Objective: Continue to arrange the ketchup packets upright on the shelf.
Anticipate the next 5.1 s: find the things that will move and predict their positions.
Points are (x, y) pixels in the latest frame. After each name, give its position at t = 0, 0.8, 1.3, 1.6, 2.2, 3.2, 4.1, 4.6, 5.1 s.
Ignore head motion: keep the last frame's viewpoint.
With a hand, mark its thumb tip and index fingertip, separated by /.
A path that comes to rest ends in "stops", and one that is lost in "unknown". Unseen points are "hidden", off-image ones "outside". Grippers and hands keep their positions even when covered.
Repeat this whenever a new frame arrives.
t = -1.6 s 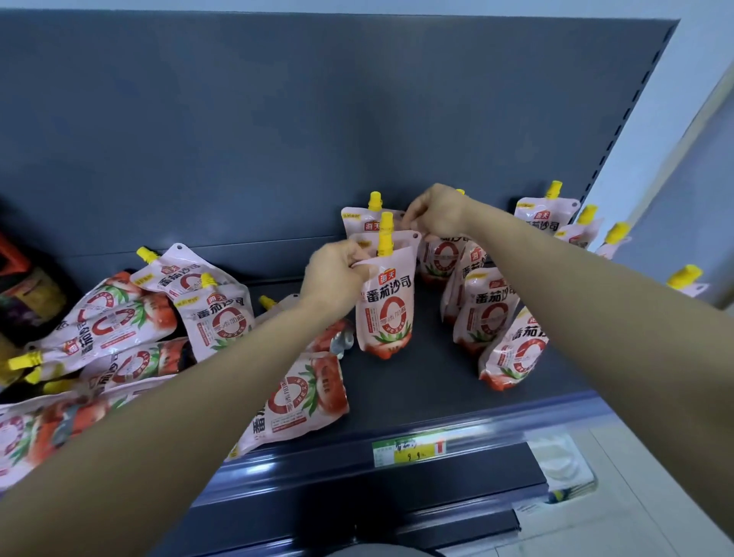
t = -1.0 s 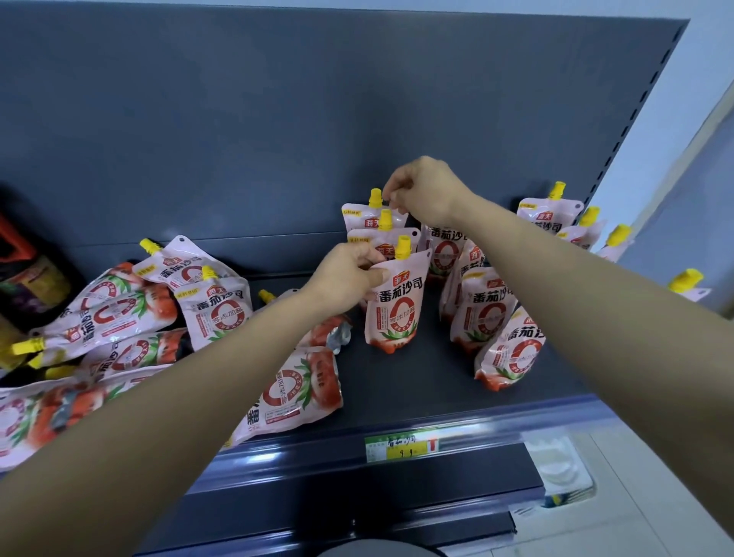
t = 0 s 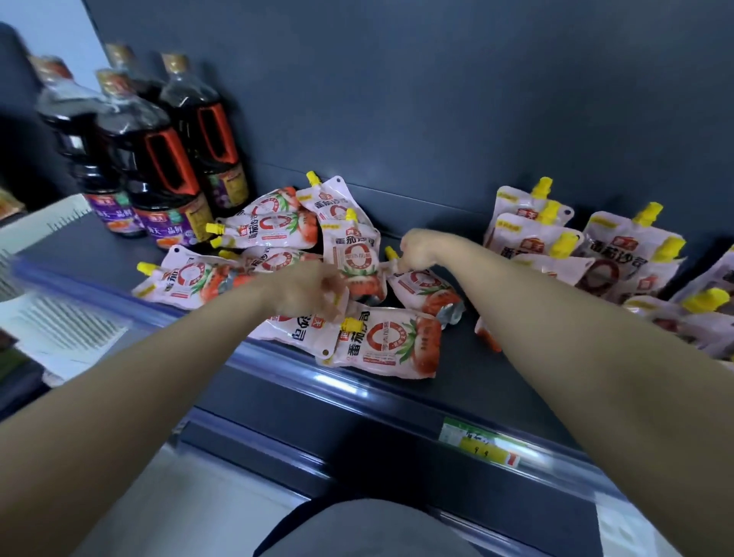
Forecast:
pink ketchup pouch: (424, 289) (422, 280) (414, 240) (418, 224) (427, 224) (524, 337) (530, 376) stops
pink ketchup pouch: (353, 255) (353, 255) (358, 252) (361, 253) (373, 256) (403, 262) (402, 252) (381, 225) (337, 218)
left hand: (342, 320)/(344, 296) (341, 301)/(344, 295) (346, 252)/(331, 250) (363, 240)/(340, 234) (369, 244)/(365, 234) (411, 238)/(404, 227) (405, 230)/(402, 220) (382, 206)/(384, 199) (345, 204)/(347, 198)
right hand: (392, 272)/(415, 271) (411, 249)/(415, 253) (436, 201)/(429, 203) (457, 189)/(445, 182) (472, 185)/(451, 184) (590, 299)/(575, 306) (581, 285)/(576, 242) (400, 310)/(403, 290) (373, 322)/(373, 313)

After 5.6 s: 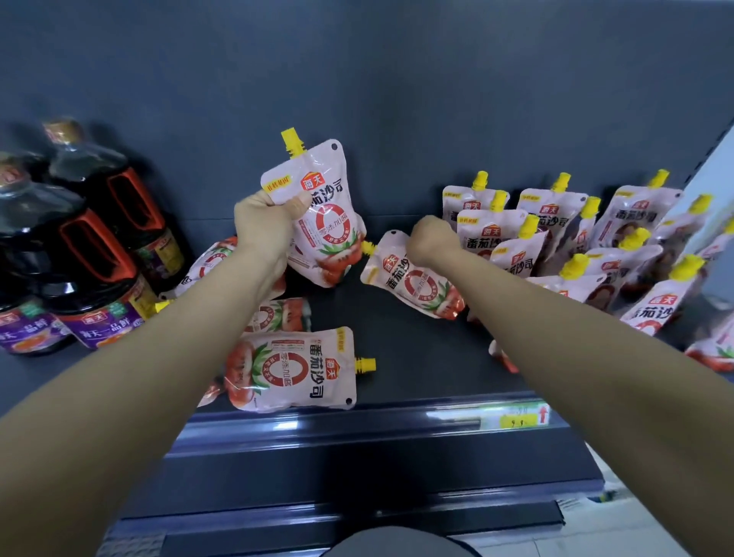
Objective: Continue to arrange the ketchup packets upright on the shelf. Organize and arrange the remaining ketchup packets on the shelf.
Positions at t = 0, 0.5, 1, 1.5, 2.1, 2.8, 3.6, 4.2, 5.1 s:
pink ketchup pouch: (320, 216) (334, 231) (383, 259) (398, 248) (396, 238) stops
pink ketchup pouch: (415, 279) (389, 228) (399, 214) (394, 202) stops
pink ketchup pouch: (292, 242) (292, 242) (292, 242) (292, 242) (292, 242) (312, 260) (305, 252) (306, 255) (317, 246)
pink ketchup pouch: (292, 369) (292, 369) (292, 369) (292, 369) (292, 369) (292, 369) (288, 363) (237, 325) (254, 321)
left hand: (308, 196)/(310, 188) (323, 223)/(324, 214) (372, 250)/(374, 242) (388, 239)/(389, 230) (364, 237)/(361, 224) (251, 352)/(243, 327) (312, 330)/(305, 328) (212, 305)/(214, 291) (236, 283)/(246, 277)
right hand: (416, 241)/(420, 252) (413, 212)/(412, 213) (417, 200)/(414, 204) (426, 183)/(413, 184) (400, 157)/(383, 160) (289, 254)/(283, 256) (290, 242)/(303, 226) (261, 252)/(301, 237) (330, 202)/(313, 200)

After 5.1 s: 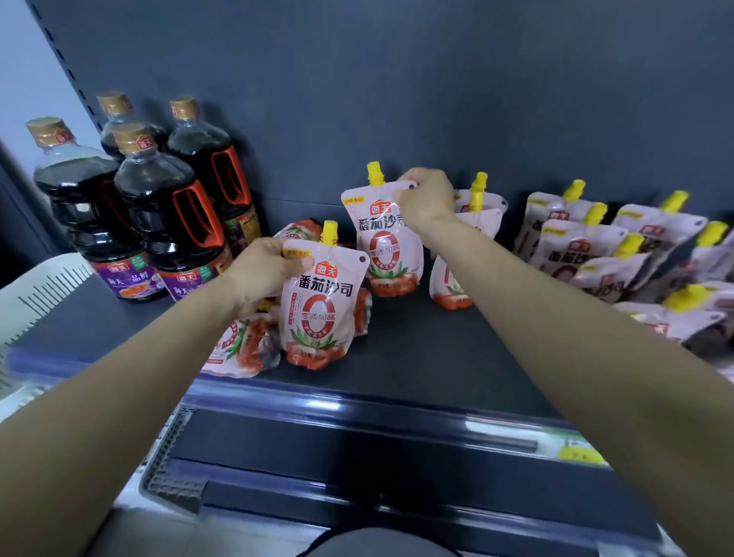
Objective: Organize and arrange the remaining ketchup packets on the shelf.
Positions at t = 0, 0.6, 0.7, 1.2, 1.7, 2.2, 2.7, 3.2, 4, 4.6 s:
pink ketchup pouch: (387, 238) (476, 297) (486, 302) (520, 302) (425, 276) stops
pink ketchup pouch: (320, 302) (407, 322) (418, 325) (457, 330) (476, 334) (478, 333) (470, 344) stops
pink ketchup pouch: (298, 233) (298, 233) (298, 233) (298, 233) (298, 233) (298, 233) (298, 233) (298, 233) (280, 240) (282, 244)
left hand: (310, 263)/(320, 259) (397, 282)/(405, 283) (408, 287)/(418, 284) (453, 289)/(459, 290) (465, 298)/(472, 301) (483, 300)/(477, 312) (479, 273)/(475, 290) (278, 277)/(279, 273) (255, 275)/(258, 275) (265, 287)/(263, 295)
right hand: (408, 195)/(391, 192) (492, 256)/(485, 256) (489, 263)/(482, 257) (529, 275)/(507, 268) (550, 259)/(515, 252) (551, 262)/(520, 255) (543, 220)/(512, 215) (349, 215)/(336, 204) (284, 233)/(287, 228) (263, 252)/(274, 248)

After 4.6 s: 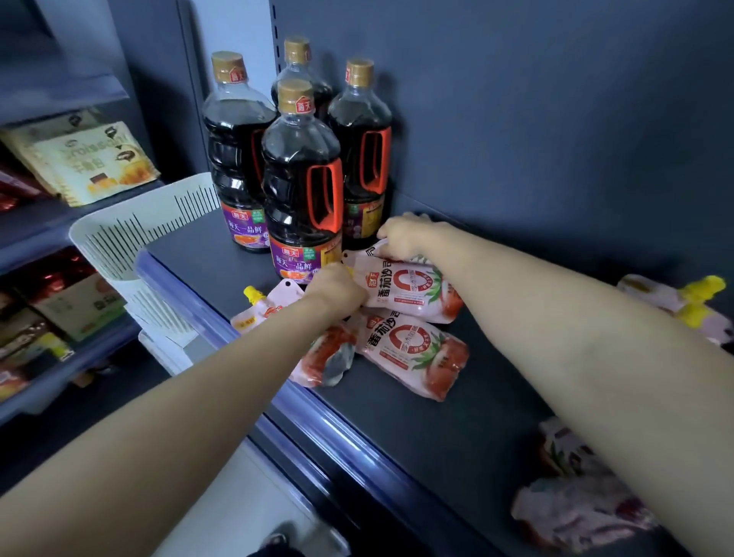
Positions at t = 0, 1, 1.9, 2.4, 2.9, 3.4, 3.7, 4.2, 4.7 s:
pink ketchup pouch: (396, 249) (478, 250) (511, 263) (522, 266) (526, 262) stops
pink ketchup pouch: (407, 287) (428, 263) (444, 267) (469, 276) (482, 258) stops
pink ketchup pouch: (411, 348) (411, 348) (411, 348) (411, 348) (411, 348) (405, 353) (405, 351) (420, 342) (441, 323)
pink ketchup pouch: (307, 339) (307, 339) (307, 339) (307, 339) (307, 339) (307, 339) (292, 336) (325, 341) (368, 356)
left hand: (360, 292)/(354, 299) (416, 218)/(415, 225) (449, 232)/(449, 234) (478, 240)/(480, 242) (445, 236)/(447, 219) (292, 289)/(287, 287) (276, 318)/(239, 315) (283, 321)/(271, 314) (359, 284)/(357, 284)
right hand: (373, 250)/(387, 248) (472, 229)/(469, 220) (533, 271)/(546, 270) (568, 274)/(568, 265) (531, 252)/(525, 259) (372, 319)/(387, 299) (363, 330)/(388, 306) (422, 277)/(427, 274) (517, 283)/(498, 289)

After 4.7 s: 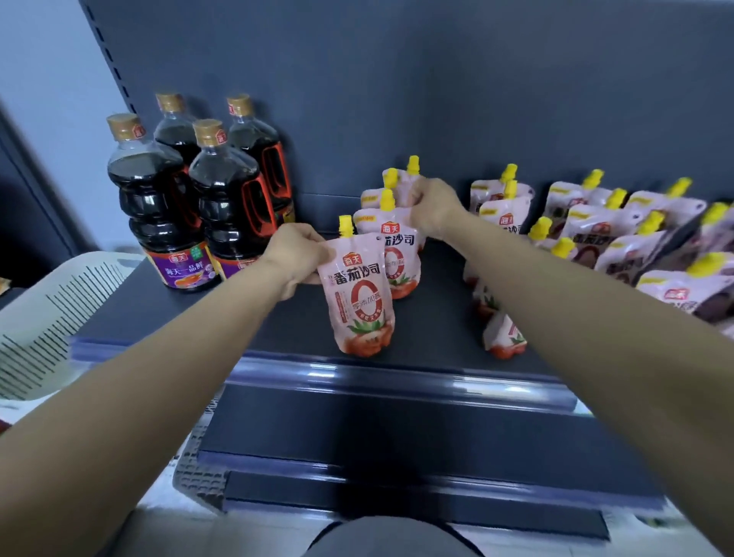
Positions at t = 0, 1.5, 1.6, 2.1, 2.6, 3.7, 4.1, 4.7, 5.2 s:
pink ketchup pouch: (392, 250) (455, 232) (455, 232) (455, 232) hidden hidden hidden hidden hidden
pink ketchup pouch: (359, 293) (469, 285) (469, 285) (469, 285) hidden hidden hidden hidden hidden
left hand: (322, 255)/(325, 251) (437, 218)/(431, 207) (491, 196)/(491, 188) outside outside outside outside outside outside
right hand: (421, 207)/(414, 214) (494, 192)/(474, 191) (518, 186)/(500, 181) outside outside outside outside outside outside

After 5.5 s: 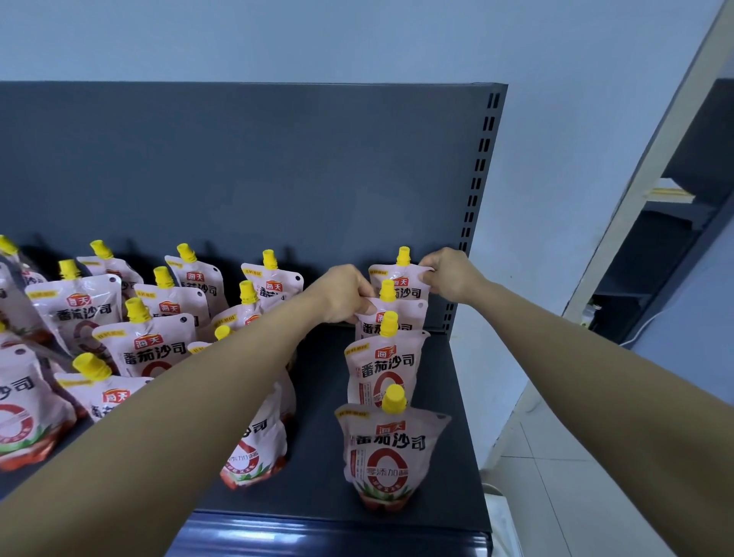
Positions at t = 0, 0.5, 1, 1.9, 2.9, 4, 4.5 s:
pink ketchup pouch: (388, 456) (388, 456) (388, 456) (388, 456) (390, 452) (375, 463) (375, 468)
left hand: (372, 308)/(374, 311) (368, 304)/(372, 306) (382, 280)/(376, 287) (371, 353)/(381, 349) (376, 432)/(366, 426) (356, 442)/(370, 422) (346, 433)/(361, 424)
right hand: (426, 275)/(433, 286) (420, 274)/(427, 284) (410, 256)/(422, 267) (411, 303)/(413, 314) (385, 354)/(382, 361) (391, 375)/(384, 365) (413, 365)/(400, 351)

